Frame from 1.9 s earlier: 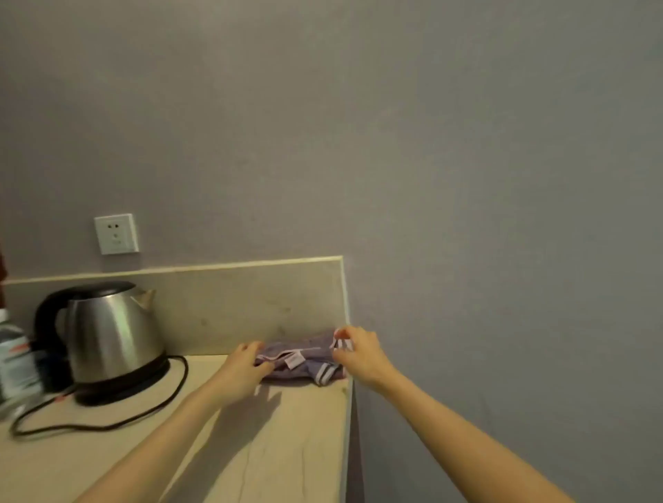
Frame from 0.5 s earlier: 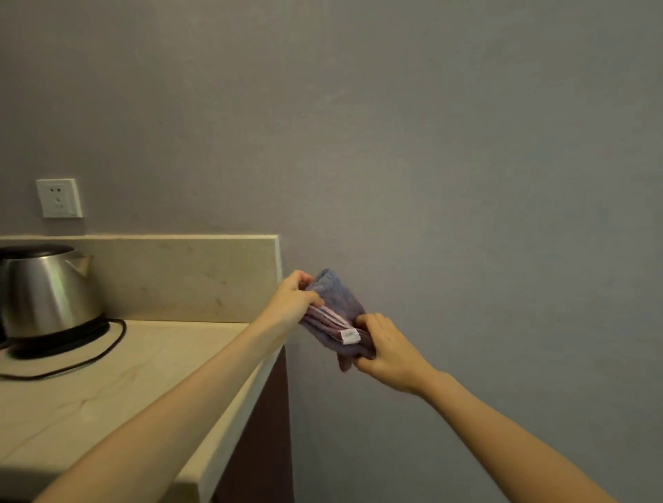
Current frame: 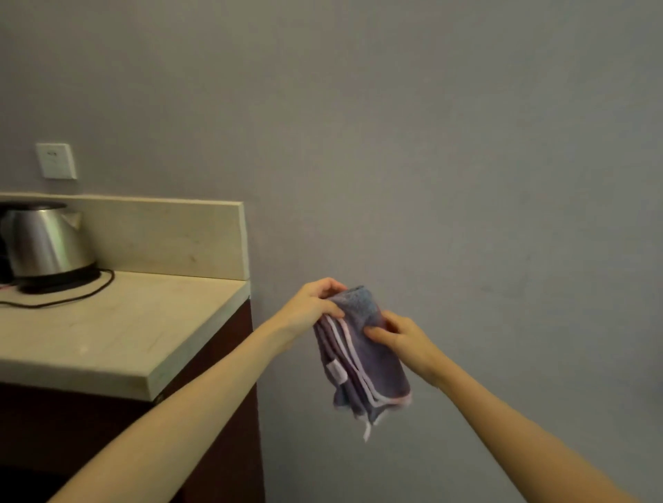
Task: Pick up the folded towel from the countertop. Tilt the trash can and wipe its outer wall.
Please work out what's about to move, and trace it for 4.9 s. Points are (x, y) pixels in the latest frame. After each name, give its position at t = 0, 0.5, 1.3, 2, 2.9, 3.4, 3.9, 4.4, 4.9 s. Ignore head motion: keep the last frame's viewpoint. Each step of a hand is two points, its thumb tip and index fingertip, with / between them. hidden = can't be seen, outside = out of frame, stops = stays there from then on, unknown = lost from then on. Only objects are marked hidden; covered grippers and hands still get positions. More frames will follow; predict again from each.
purple folded towel: (362, 355) (358, 392) (375, 480) outside outside outside outside outside outside
left hand: (341, 316)/(349, 297) (327, 347)/(332, 329) (324, 436)/(327, 432) outside outside outside outside outside outside
right hand: (364, 332)/(360, 328) (352, 359)/(342, 353) (373, 448)/(370, 447) outside outside outside outside outside outside

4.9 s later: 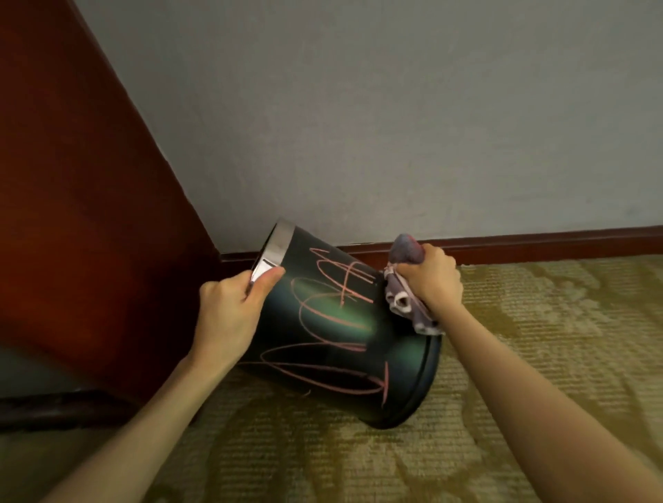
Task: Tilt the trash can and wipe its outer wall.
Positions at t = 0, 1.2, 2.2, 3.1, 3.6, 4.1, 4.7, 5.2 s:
purple folded towel: (408, 285) (414, 280) (406, 285) (403, 300) (403, 275) (393, 310) (383, 263) (364, 262)
left hand: (277, 268)/(258, 307) (299, 244)/(288, 286) (281, 265)/(268, 308) (300, 262)/(282, 308) (313, 273)/(296, 320) (325, 247)/(308, 292) (308, 262)/(292, 310) (290, 238)/(281, 280)
right hand: (398, 263)/(413, 258) (406, 256)/(423, 254) (397, 259)/(414, 257) (402, 276)/(417, 282) (400, 252)/(412, 254) (396, 292)/(416, 279) (373, 235)/(389, 239) (364, 239)/(382, 239)

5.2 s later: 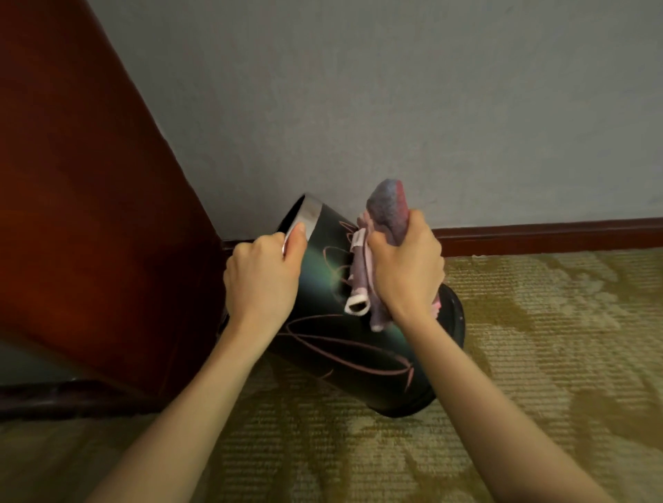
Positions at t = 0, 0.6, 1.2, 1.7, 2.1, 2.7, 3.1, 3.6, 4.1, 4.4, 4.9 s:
purple folded towel: (377, 249) (371, 238) (365, 238) (352, 231) (373, 215) (362, 250) (365, 227) (330, 282) (385, 256) (402, 280) (455, 302)
black trash can with silver rim: (337, 309) (337, 306) (335, 310) (337, 314) (343, 311) (345, 314) (339, 319) (323, 319) (330, 325) (330, 321) (350, 325)
left hand: (299, 220)/(288, 266) (306, 223)/(298, 270) (303, 214)/(295, 262) (304, 227)/(306, 261) (329, 225)/(316, 274) (321, 223)/(316, 270) (315, 238)/(308, 284) (242, 249)/(246, 300) (273, 259)/(265, 310) (265, 244)/(264, 296) (316, 250)/(302, 297)
right hand: (377, 224)/(396, 224) (369, 210)/(387, 215) (361, 210)/(383, 214) (350, 203)/(369, 207) (363, 195)/(384, 196) (361, 221)/(379, 219) (355, 200)/(375, 201) (319, 260)/(340, 245) (379, 230)/(397, 229) (400, 258)/(415, 258) (456, 279)/(472, 286)

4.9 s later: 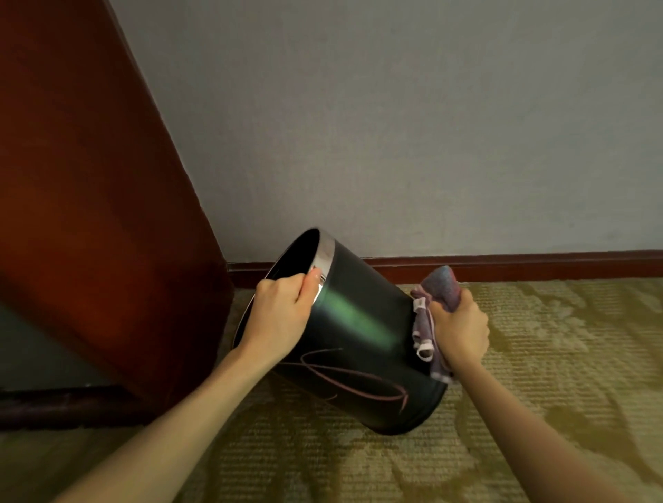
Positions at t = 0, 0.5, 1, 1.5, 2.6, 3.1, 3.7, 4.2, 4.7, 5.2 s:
purple folded towel: (434, 319) (416, 317) (370, 264) (452, 328) (570, 414) (529, 411) (457, 354) (386, 336) (415, 318) (388, 338)
black trash can with silver rim: (342, 333) (338, 327) (350, 330) (353, 325) (448, 360) (435, 364) (357, 355) (322, 324) (333, 330) (323, 321)
left hand: (315, 269)/(303, 309) (310, 252)/(302, 294) (333, 255)/(332, 288) (330, 247)/(313, 290) (504, 405)/(468, 383) (450, 387)/(401, 379) (349, 277)/(317, 324) (310, 230)/(290, 263) (311, 255)/(275, 293) (311, 222)/(283, 252)
right hand: (435, 299)/(449, 305) (416, 297)/(433, 305) (367, 237)/(385, 243) (447, 309)/(466, 313) (575, 382)/(584, 389) (540, 379)/(544, 390) (464, 325)/(466, 327) (392, 319)/(412, 315) (413, 291)/(427, 294) (390, 323)/(413, 315)

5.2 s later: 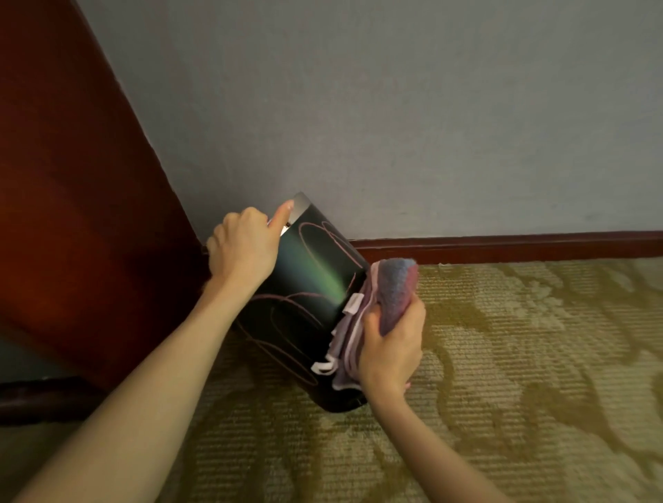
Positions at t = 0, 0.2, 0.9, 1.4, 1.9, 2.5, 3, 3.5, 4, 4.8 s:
purple folded towel: (370, 320) (379, 312) (369, 285) (367, 280) (372, 275) (371, 281) (366, 266) (340, 274) (363, 260) (355, 248)
black trash can with silver rim: (302, 304) (305, 304) (304, 308) (300, 306) (304, 310) (315, 307) (309, 311) (312, 305) (312, 313) (313, 313)
left hand: (288, 198)/(259, 231) (281, 199)/(262, 243) (272, 213)/(248, 259) (275, 213)/(255, 259) (275, 221)/(255, 269) (307, 218)/(281, 258) (288, 227)/(262, 274) (288, 212)/(263, 253) (293, 235)/(266, 280) (312, 239)/(277, 284)
right hand: (373, 305)/(396, 297) (382, 294)/(398, 294) (374, 265)/(393, 267) (372, 259)/(388, 264) (378, 253)/(394, 257) (380, 258)/(393, 264) (369, 240)/(385, 247) (346, 250)/(366, 255) (360, 231)/(376, 240) (357, 218)/(369, 225)

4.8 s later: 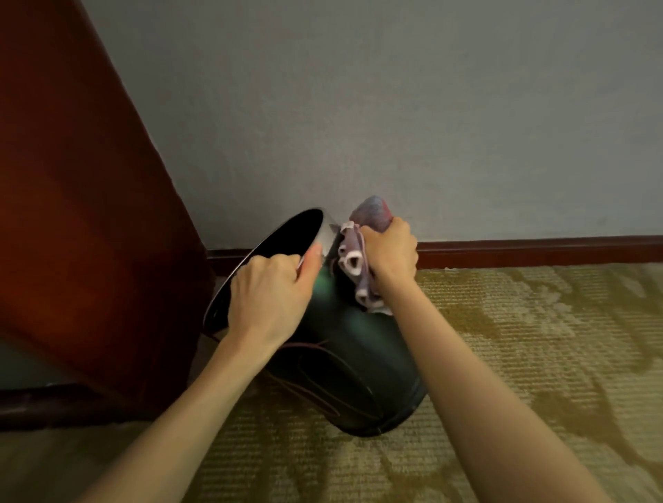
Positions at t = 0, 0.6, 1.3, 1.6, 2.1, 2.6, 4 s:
purple folded towel: (363, 254) (356, 253) (358, 244) (392, 289) (379, 291) (332, 270) (541, 382)
black trash can with silver rim: (321, 323) (329, 321) (322, 321) (317, 318) (311, 317) (317, 316) (405, 352)
left hand: (320, 247)/(285, 293) (326, 218)/(304, 261) (309, 235)/(287, 285) (272, 228)/(256, 279) (273, 224)/(257, 255) (290, 215)/(274, 264) (505, 353)/(486, 367)
right hand: (365, 224)/(377, 231) (360, 232)/(380, 235) (350, 214)/(367, 222) (384, 265)/(403, 267) (387, 263)/(407, 273) (331, 249)/(356, 233) (549, 359)/(569, 365)

